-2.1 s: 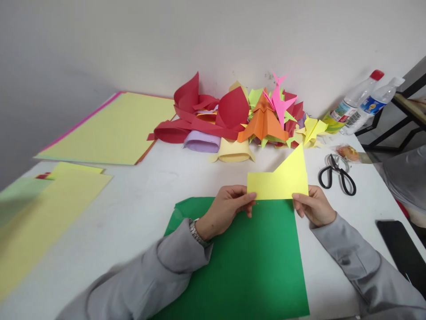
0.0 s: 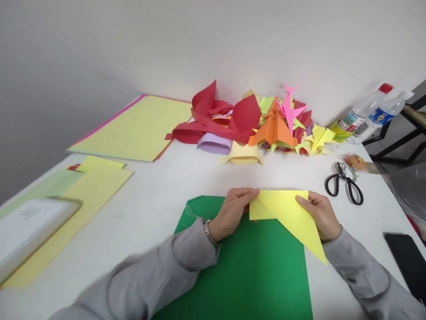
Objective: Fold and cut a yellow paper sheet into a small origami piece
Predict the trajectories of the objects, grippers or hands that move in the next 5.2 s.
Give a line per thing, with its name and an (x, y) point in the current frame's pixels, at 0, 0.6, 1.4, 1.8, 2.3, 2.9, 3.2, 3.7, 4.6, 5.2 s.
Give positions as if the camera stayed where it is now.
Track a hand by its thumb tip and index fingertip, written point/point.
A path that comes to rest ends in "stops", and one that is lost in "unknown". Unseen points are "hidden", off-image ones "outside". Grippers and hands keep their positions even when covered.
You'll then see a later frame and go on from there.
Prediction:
left hand: (262, 190)/(262, 204) (252, 182)/(264, 203) (253, 186)/(256, 194) (255, 192)/(255, 196) (251, 202)/(252, 205) (255, 201)/(253, 205) (253, 203)/(252, 206) (253, 198)/(252, 203) (261, 204)/(256, 209) (257, 198)/(253, 202)

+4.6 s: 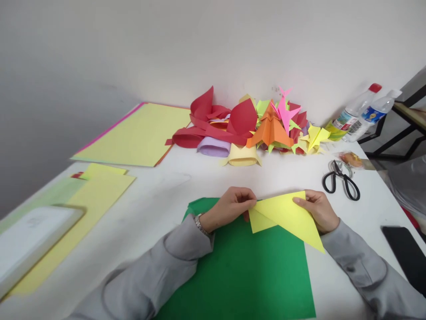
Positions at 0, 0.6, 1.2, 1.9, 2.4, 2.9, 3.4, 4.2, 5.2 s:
folded yellow paper sheet: (289, 214) (290, 211) (284, 217) (293, 261) (284, 257) (273, 237) (276, 239) (283, 257) (289, 259)
left hand: (259, 202)/(254, 207) (255, 197)/(251, 201) (263, 204)/(260, 209) (276, 234)/(275, 243) (271, 227)/(268, 235) (259, 210)/(255, 217) (260, 213)/(256, 219) (271, 241)/(269, 248) (269, 236)/(264, 242)
right hand: (294, 199)/(292, 201) (296, 196)/(295, 198) (293, 205)/(290, 206) (279, 238)/(282, 238) (283, 234)/(287, 234) (290, 220)/(293, 220) (299, 219)/(301, 218) (281, 234)/(286, 240) (278, 238)/(283, 244)

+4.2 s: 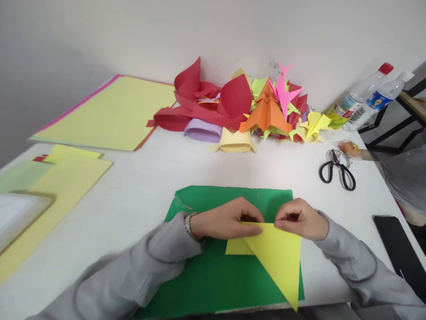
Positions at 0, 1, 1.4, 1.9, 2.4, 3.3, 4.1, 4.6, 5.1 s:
folded yellow paper sheet: (276, 248) (283, 250) (290, 234) (291, 229) (296, 225) (278, 195) (273, 201) (273, 190) (255, 166)
left hand: (264, 233)/(262, 238) (262, 227)/(257, 233) (258, 215)/(248, 219) (255, 210)/(247, 214) (254, 204)/(247, 209) (255, 185)/(252, 192) (238, 167)/(250, 170) (272, 208)/(272, 187) (270, 188)/(267, 183)
right hand: (275, 225)/(280, 230) (272, 229)/(277, 234) (283, 214)/(286, 216) (286, 210)/(290, 212) (290, 206)/(294, 208) (290, 194)/(289, 196) (300, 192)/(288, 190) (311, 187)/(296, 173) (255, 197)/(263, 201)

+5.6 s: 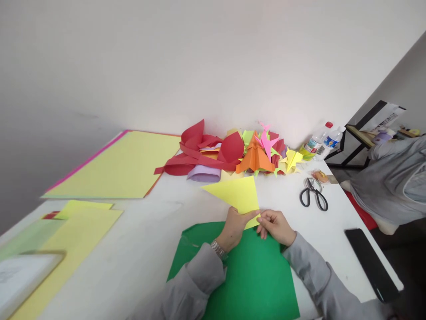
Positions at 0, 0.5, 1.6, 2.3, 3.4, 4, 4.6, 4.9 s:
folded yellow paper sheet: (241, 196) (241, 196) (253, 195) (260, 203) (277, 196) (269, 201) stops
left hand: (261, 211)/(257, 207) (259, 210)/(253, 203) (268, 226)/(266, 228) (271, 238)/(266, 243) (261, 225)/(263, 226) (264, 220)/(261, 220) (266, 221)/(263, 224) (266, 222)/(262, 224)
right hand: (257, 219)/(259, 226) (255, 223)/(261, 236) (265, 214)/(264, 219) (275, 207)/(275, 213) (279, 206)/(278, 213) (266, 217)/(266, 227) (265, 221)/(264, 227) (264, 221)/(265, 229)

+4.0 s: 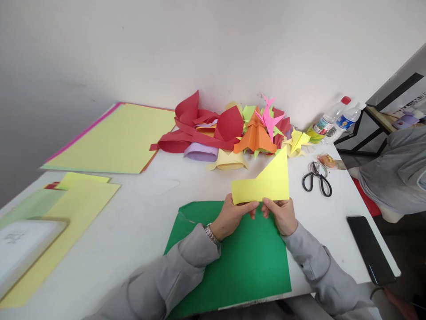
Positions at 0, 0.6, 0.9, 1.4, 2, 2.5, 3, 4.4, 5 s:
folded yellow paper sheet: (268, 184) (267, 186) (266, 187) (273, 184) (280, 181) (278, 181) (267, 185) (256, 176) (286, 185)
left hand: (260, 203)/(257, 203) (262, 205)/(259, 207) (262, 205)/(258, 207) (257, 203)/(251, 209) (252, 201)/(246, 203) (250, 199)/(242, 203) (260, 205)/(257, 204) (251, 194)/(248, 196) (251, 193)/(255, 200)
right hand: (263, 200)/(263, 209) (261, 204)/(260, 209) (261, 204)/(261, 212) (266, 200)/(269, 208) (273, 196)/(275, 200) (273, 195)/(276, 202) (264, 202)/(266, 208) (277, 193)/(275, 192) (276, 195)/(272, 198)

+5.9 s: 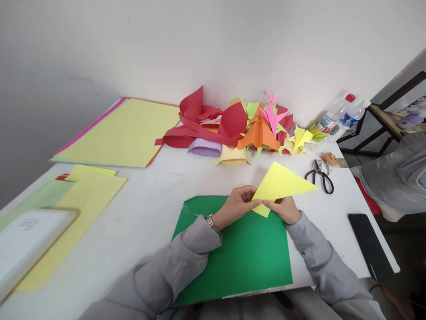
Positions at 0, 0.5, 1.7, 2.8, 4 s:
folded yellow paper sheet: (278, 184) (275, 185) (271, 185) (263, 183) (252, 177)
left hand: (265, 203)/(262, 198) (263, 204)/(263, 199) (262, 204)/(264, 197) (251, 202)/(256, 191) (239, 195)/(243, 186)
right hand: (264, 202)/(263, 193) (264, 203)/(262, 195) (266, 202)/(270, 202) (276, 195)/(279, 198) (287, 188)/(289, 191)

